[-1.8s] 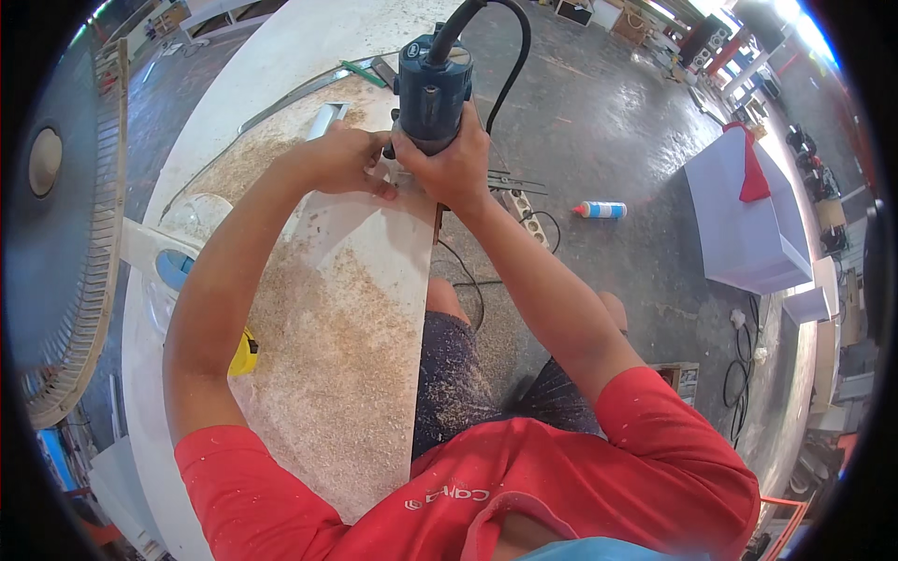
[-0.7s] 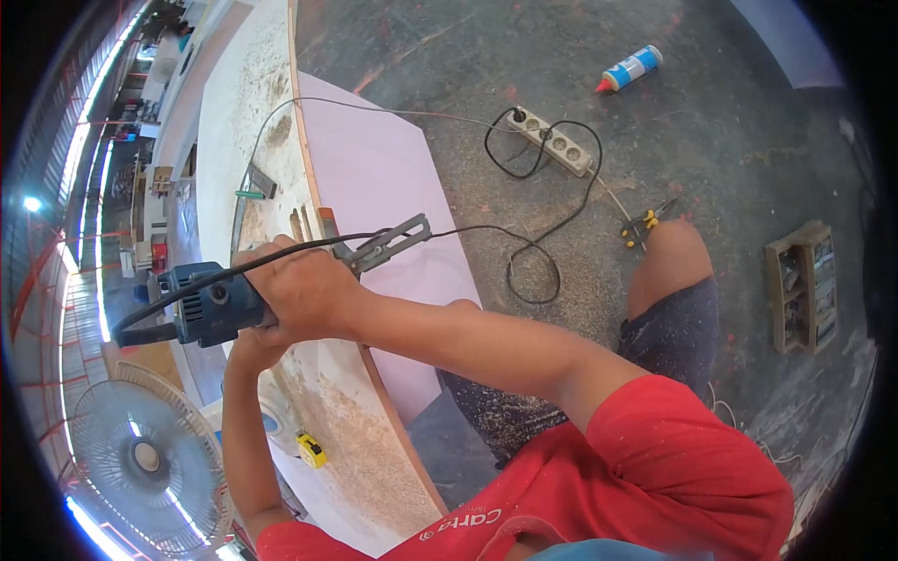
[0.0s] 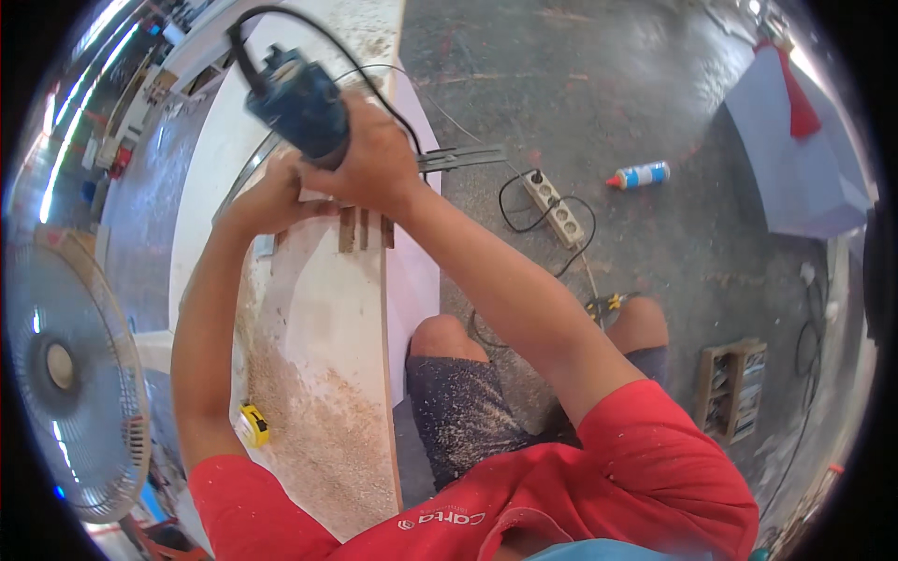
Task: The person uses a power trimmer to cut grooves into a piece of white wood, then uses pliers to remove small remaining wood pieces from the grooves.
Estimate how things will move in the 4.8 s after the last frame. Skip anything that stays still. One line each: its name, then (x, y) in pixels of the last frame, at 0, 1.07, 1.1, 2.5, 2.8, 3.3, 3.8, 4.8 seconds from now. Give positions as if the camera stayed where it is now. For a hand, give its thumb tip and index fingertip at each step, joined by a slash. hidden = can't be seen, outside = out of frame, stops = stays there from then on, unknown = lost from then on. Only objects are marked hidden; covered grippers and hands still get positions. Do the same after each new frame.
blue power trimmer: (305, 109) (340, 92) (343, 89) (352, 51) (356, 50) (427, 56) (594, 202) (596, 198)
left hand: (335, 211)/(339, 174) (352, 201)/(340, 163) (354, 201)/(341, 163) (334, 163)/(345, 125) (335, 164)/(343, 136) (337, 168)/(343, 140) (431, 133)/(415, 103) (583, 181)/(585, 111)
right hand: (302, 172)/(333, 102) (318, 148)/(351, 96) (319, 146)/(352, 93) (327, 77)/(371, 56) (331, 68)/(376, 75) (409, 53)/(425, 72) (585, 198)/(577, 203) (573, 215)/(585, 192)

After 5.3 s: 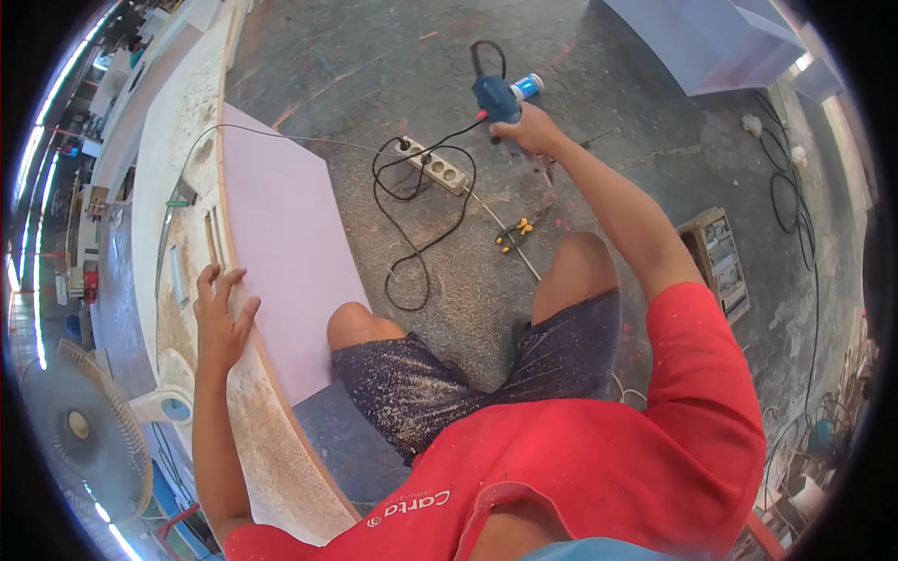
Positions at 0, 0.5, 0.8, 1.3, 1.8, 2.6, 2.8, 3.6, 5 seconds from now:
blue power trimmer: (505, 115) (574, 183) (583, 196) (584, 194) (585, 195) (585, 196) (589, 202) stops
left hand: (251, 300)/(238, 270) (241, 310)/(231, 270) (251, 301)/(222, 257) (252, 279)/(223, 261) (245, 279)/(222, 268) (237, 234)/(215, 247) (236, 237)/(215, 246) (241, 235)/(216, 252) (215, 240)/(212, 221)
right hand: (493, 131)/(508, 120) (575, 200)/(581, 179) (590, 209)/(591, 187) (595, 205)/(597, 186) (591, 210)/(599, 184) (589, 202)/(599, 181) (580, 174)/(592, 157) (508, 338)/(500, 333) (439, 386)/(440, 381)

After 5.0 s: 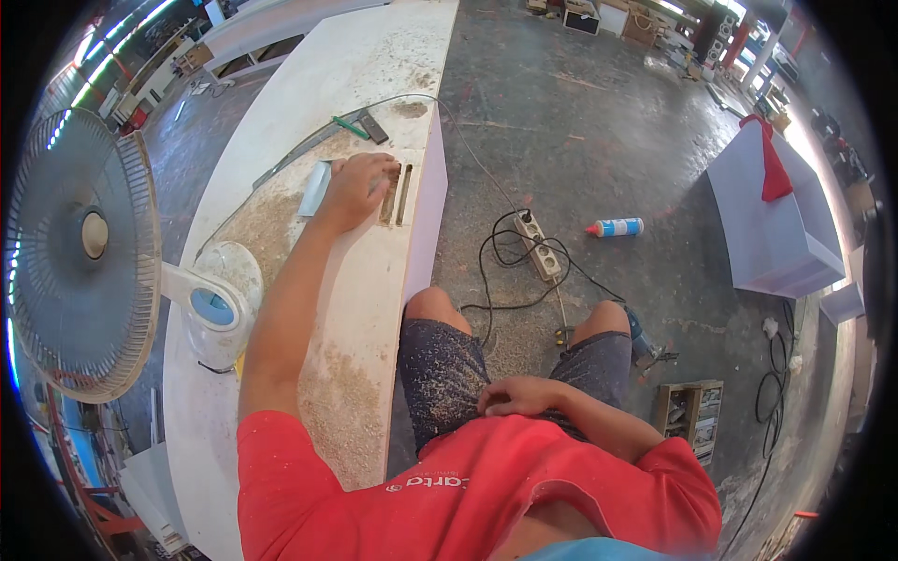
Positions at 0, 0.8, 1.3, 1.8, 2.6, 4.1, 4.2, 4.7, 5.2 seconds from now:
short aluminium profile piece: (314, 189) (335, 170) (389, 191) (378, 197) (388, 205) (395, 243) (393, 243) stops
left hand: (386, 184)/(393, 169) (343, 175)/(322, 155) (399, 200)/(386, 170) (388, 202)/(371, 173) (393, 218)/(380, 186) (414, 245)/(378, 225) stops
right hand: (489, 410)/(485, 408) (505, 358)/(510, 353) (507, 359)/(512, 353) (506, 362)/(509, 356) (511, 436)/(516, 429) (531, 503)/(537, 502) (522, 481)/(526, 479) (522, 440)/(520, 440) (547, 362)/(545, 333)

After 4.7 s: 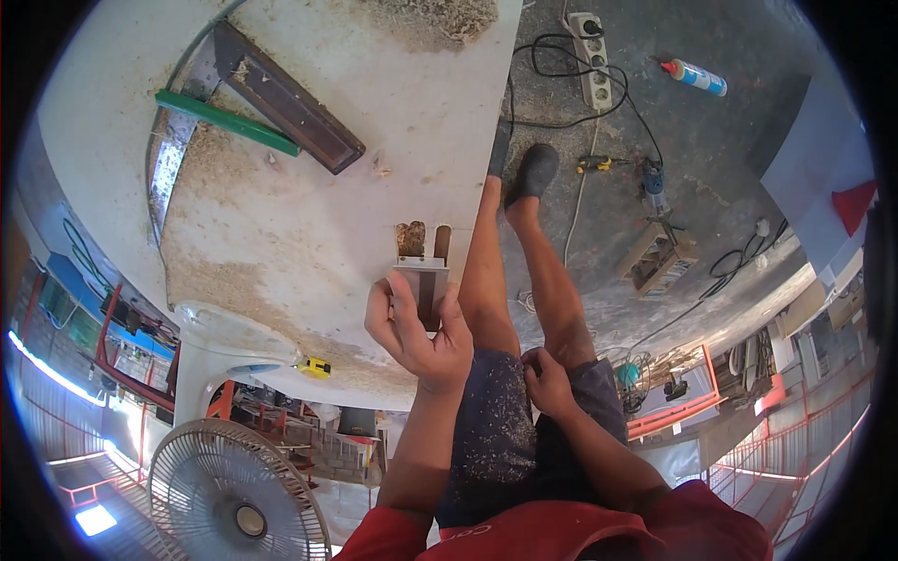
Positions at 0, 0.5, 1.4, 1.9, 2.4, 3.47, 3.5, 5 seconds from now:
short aluminium profile piece: (424, 289) (418, 287) (409, 284) (407, 279) (408, 271) (406, 268) (405, 268) (406, 238)
right hand: (527, 366)/(527, 358) (560, 360)/(569, 327) (588, 424)/(575, 394) (594, 355)/(601, 320) (579, 355)/(588, 326) (538, 386)/(539, 356) (538, 385)/(539, 355) (537, 351)/(545, 327)

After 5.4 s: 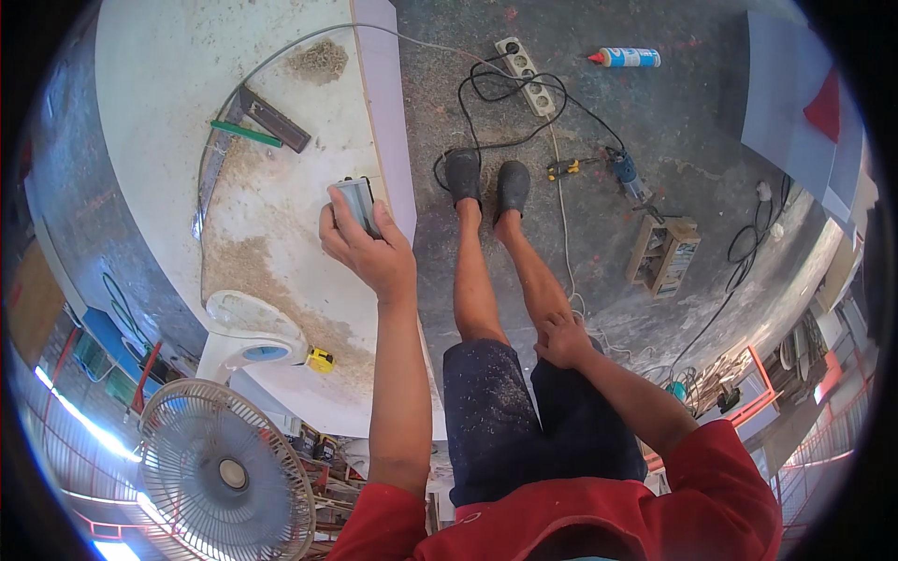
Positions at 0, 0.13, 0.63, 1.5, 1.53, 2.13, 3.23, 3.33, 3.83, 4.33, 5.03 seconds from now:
blue power trimmer: (627, 175) (627, 175) (627, 175) (627, 175) (627, 175) (627, 175) (627, 175) (627, 175) (627, 175) (624, 168) (662, 119)
short aluminium profile piece: (358, 206) (356, 207) (353, 200) (355, 195) (354, 194) (356, 195) (352, 196) (349, 196) (337, 197) (290, 224) (276, 243)
left hand: (379, 205)/(333, 190) (377, 205)/(332, 191) (376, 199)/(334, 184) (385, 203)/(318, 177) (385, 204)/(318, 177) (385, 208)/(320, 177) (383, 209)/(320, 178) (380, 208)/(318, 177) (360, 192)/(299, 181) (313, 277)/(267, 249) (282, 244)/(268, 231)
right hand: (538, 348)/(543, 326) (537, 349)/(544, 326) (536, 345)/(542, 324) (524, 340)/(531, 321) (524, 340)/(531, 321) (524, 339)/(532, 321) (530, 328)/(537, 310) (527, 323)/(533, 307) (572, 224)/(583, 215) (620, 180)/(636, 168) (674, 104)/(659, 93)

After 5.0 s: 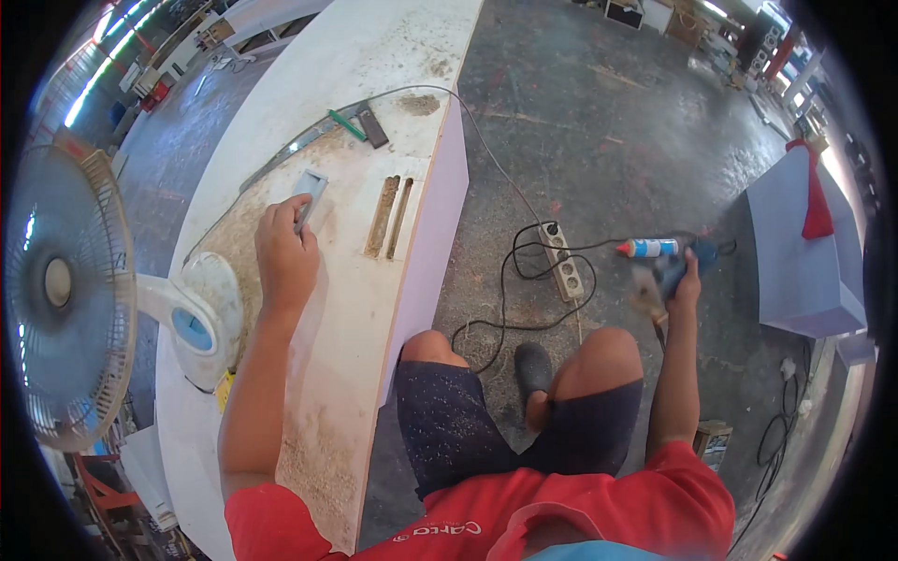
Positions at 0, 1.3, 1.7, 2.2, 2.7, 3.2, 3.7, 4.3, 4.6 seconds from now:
blue power trimmer: (681, 269) (492, 171) (458, 150) (393, 130) (406, 126) (383, 121) (340, 123) (388, 131) (402, 123)
short aluminium profile piece: (306, 198) (265, 253) stops
yellow and black pliers: hidden hidden hidden hidden hidden hidden (589, 362) (628, 346) (650, 297)
left hand: (301, 227)/(304, 198) (464, 96)/(487, 117) (492, 162)/(472, 174) (395, 152)/(403, 131) (420, 159)/(419, 141) (401, 134)/(393, 138) (355, 129)/(360, 135) (414, 146)/(402, 145) (424, 142)/(414, 139)
right hand: (688, 250)/(675, 248) (470, 180)/(473, 170) (438, 144)/(465, 141) (376, 114)/(387, 124) (486, 147)/(494, 129) (610, 317)/(618, 311) (562, 365)/(577, 357) (615, 360)/(618, 343) (656, 329)/(649, 306)

